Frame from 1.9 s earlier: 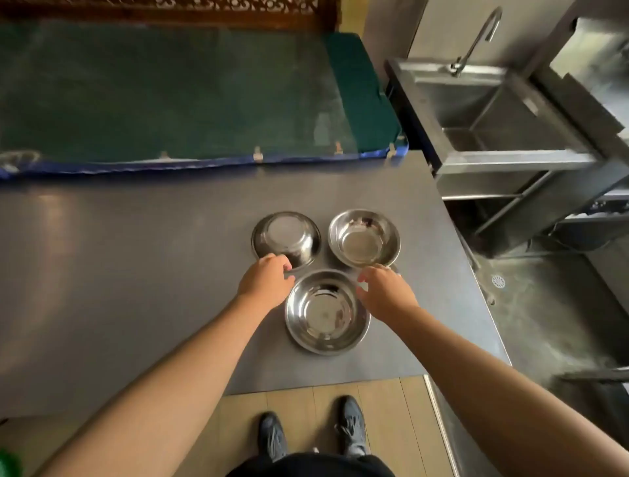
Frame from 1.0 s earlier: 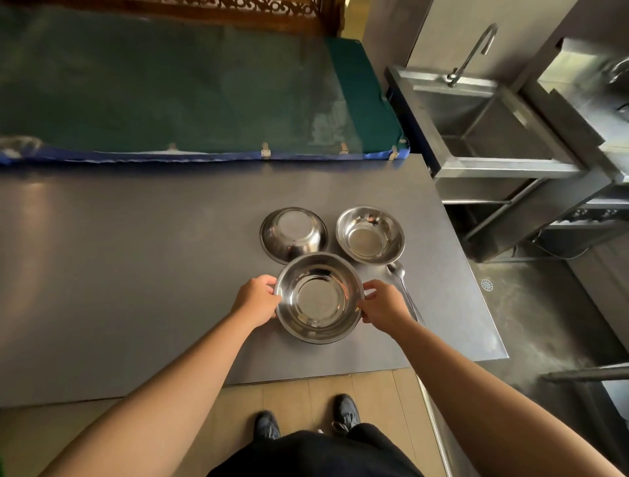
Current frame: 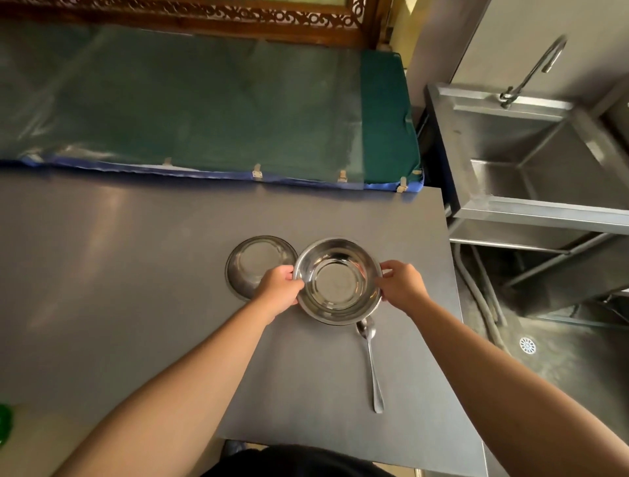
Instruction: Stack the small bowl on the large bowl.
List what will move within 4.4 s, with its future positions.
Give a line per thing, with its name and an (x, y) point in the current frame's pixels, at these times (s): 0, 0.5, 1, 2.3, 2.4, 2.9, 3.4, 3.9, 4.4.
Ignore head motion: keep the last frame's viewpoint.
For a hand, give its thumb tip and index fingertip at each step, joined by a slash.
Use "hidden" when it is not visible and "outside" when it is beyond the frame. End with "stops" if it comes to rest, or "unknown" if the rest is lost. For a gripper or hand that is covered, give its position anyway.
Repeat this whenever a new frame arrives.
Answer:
stainless steel bowl: (338, 281) (345, 284) (343, 293) (345, 306) stops
small stainless steel bowl: (259, 266) (259, 266) (259, 266) (262, 267) (262, 266) (252, 264) (242, 256) (248, 252) (292, 253)
left hand: (299, 284)/(304, 277) (310, 288)/(305, 272) (312, 294)/(301, 275) (244, 265)/(224, 262) (246, 266)/(233, 266) (239, 255)/(227, 265) (201, 242)/(216, 262) (211, 272)/(214, 263) (250, 275)/(257, 252)
right hand: (377, 278)/(373, 273) (384, 283)/(380, 274) (382, 297)/(377, 288) (269, 260)/(294, 245) (269, 259)/(295, 245) (270, 241)/(273, 251) (261, 227)/(255, 230) (273, 231)/(268, 230) (331, 256)/(337, 233)

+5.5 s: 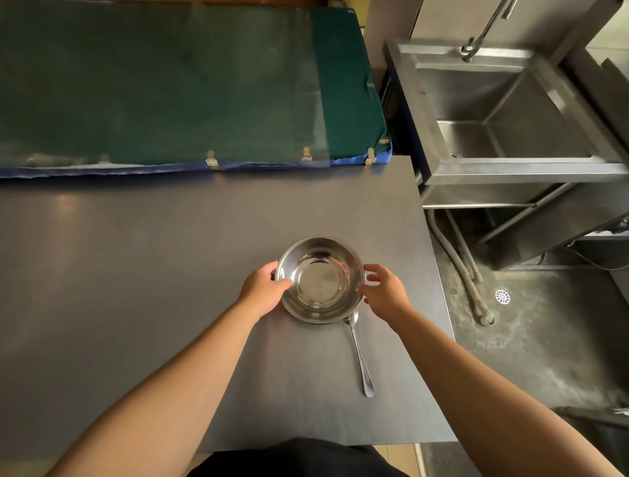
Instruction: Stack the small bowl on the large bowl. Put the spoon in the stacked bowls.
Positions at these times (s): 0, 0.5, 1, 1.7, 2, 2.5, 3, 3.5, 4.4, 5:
small stainless steel bowl: (320, 279) (318, 280) (290, 296) (280, 308) stops
metal spoon: (360, 353) (360, 353) (360, 353) (360, 353) (360, 353) (352, 337) (320, 315) (282, 314) (287, 319) (289, 321)
left hand: (289, 283)/(289, 268) (273, 291)/(280, 262) (243, 305)/(247, 272) (234, 314)/(234, 282) (234, 317)/(233, 284) (235, 318)/(233, 284) (236, 320)/(236, 287) (235, 308)/(236, 282) (238, 296)/(237, 280) (231, 309)/(238, 283)
right hand: (359, 288)/(360, 268) (358, 291)/(357, 274) (330, 311)/(332, 292) (340, 320)/(342, 304) (350, 334)/(362, 321) (357, 349)/(355, 347) (327, 321)/(327, 325) (289, 316)/(286, 319) (293, 303)/(297, 292) (319, 318)/(322, 302)

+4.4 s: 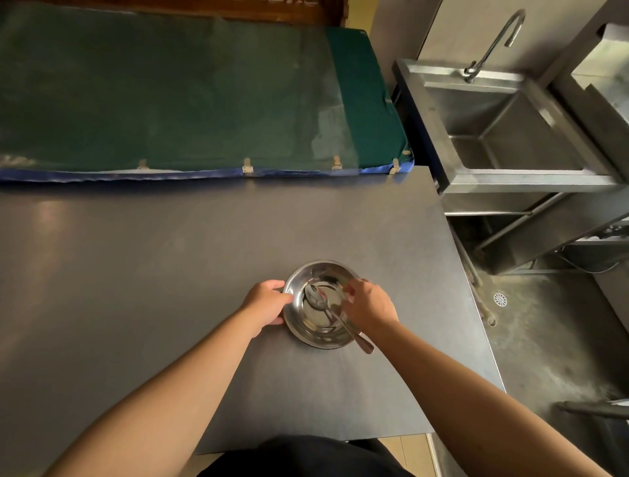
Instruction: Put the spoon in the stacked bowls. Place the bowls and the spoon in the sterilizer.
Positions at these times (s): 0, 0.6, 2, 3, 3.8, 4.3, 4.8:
small stainless steel bowl: (323, 304) (325, 304) outside hidden hidden hidden hidden
metal spoon: (337, 317) (339, 318) outside hidden hidden hidden hidden
left hand: (291, 295)/(284, 281) (283, 308)/(285, 284) outside unknown
right hand: (343, 301)/(344, 291) (367, 316)/(366, 301) outside unknown

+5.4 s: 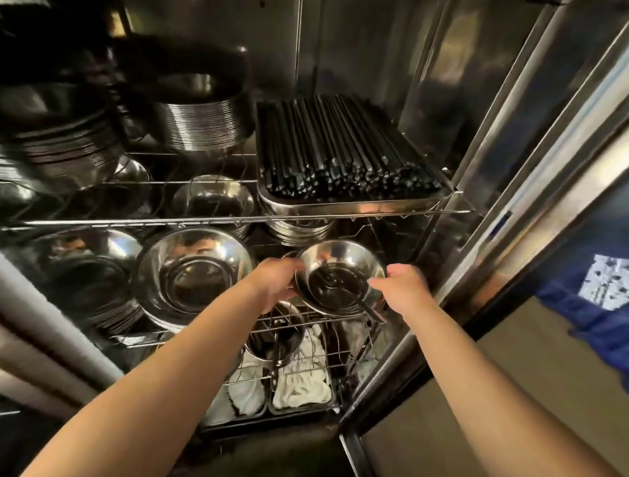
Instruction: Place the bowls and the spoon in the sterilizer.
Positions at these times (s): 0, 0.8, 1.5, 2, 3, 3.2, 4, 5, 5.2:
metal spoon: (351, 293) (358, 287) (346, 283) (346, 283) (298, 357) (299, 345) (282, 336) hidden hidden
left hand: (307, 268)/(314, 270) (314, 268)/(314, 266) (300, 343)/(288, 301) (273, 368)/(260, 319) (252, 360)/(260, 317) (252, 360)/(258, 316) (260, 363)/(258, 321) (333, 315)/(319, 278) (350, 317)/(327, 268)
right hand: (369, 279)/(380, 275) (369, 277)/(387, 266) (345, 284)/(353, 273) (355, 285)/(356, 290) (312, 363)/(310, 370) (313, 353)/(306, 355) (295, 351)/(297, 357) (358, 315)/(365, 279) (351, 319)/(377, 259)

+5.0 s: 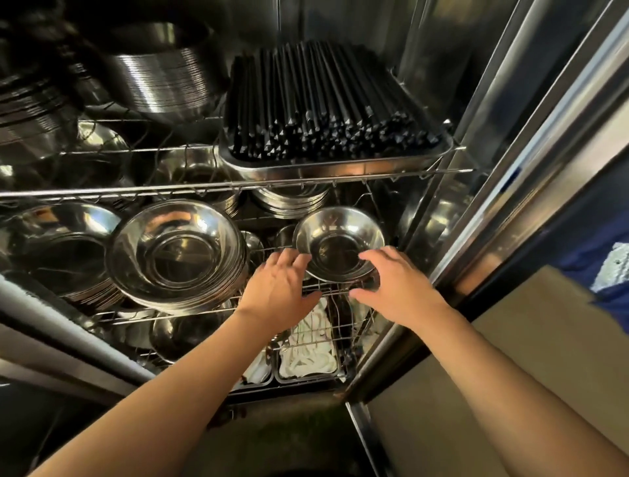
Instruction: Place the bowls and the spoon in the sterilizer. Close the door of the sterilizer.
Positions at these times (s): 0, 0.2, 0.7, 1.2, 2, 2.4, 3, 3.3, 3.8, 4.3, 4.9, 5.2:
small stainless steel bowl: (338, 243) (339, 243) (328, 249) (303, 257) (304, 257) (304, 256) (297, 261) stops
glass sterilizer door with bar handle: (550, 329) (550, 329) (550, 329) (550, 329) (550, 329) (550, 329) (550, 329) (550, 329) (550, 329) outside outside outside
left hand: (323, 291)/(309, 252) (341, 292)/(319, 241) (332, 291)/(303, 254) (302, 299)/(278, 265) (304, 331)/(282, 284) (297, 325)/(271, 280) (268, 337)/(255, 301) (294, 392)/(284, 349) outside unknown
right hand: (349, 290)/(358, 252) (343, 294)/(372, 230) (339, 295)/(362, 241) (319, 303)/(341, 247) (344, 236)/(342, 249) (346, 241)/(342, 240) (334, 268)/(341, 256) (374, 350)/(379, 338) outside unknown

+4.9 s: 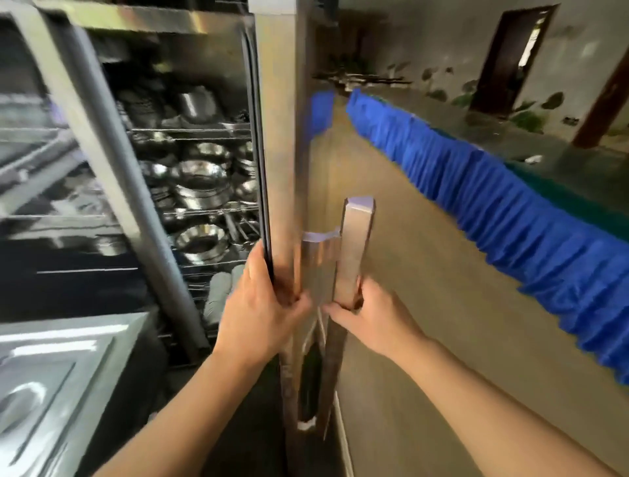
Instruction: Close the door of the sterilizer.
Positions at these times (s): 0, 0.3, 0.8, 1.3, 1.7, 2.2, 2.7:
glass sterilizer door with bar handle: (298, 241) (253, 213) (217, 168) (205, 150) (209, 148) stops
left hand: (319, 292)/(279, 253) (205, 266)/(177, 244) (115, 211)/(102, 198) (87, 167)/(68, 149) (106, 173)/(77, 145) stops
right hand: (323, 307)/(337, 287) (222, 296)/(236, 293) (118, 237)/(134, 241) (102, 191)/(108, 195) (99, 172)/(103, 164) (109, 172)/(115, 160) (104, 172)/(115, 166)

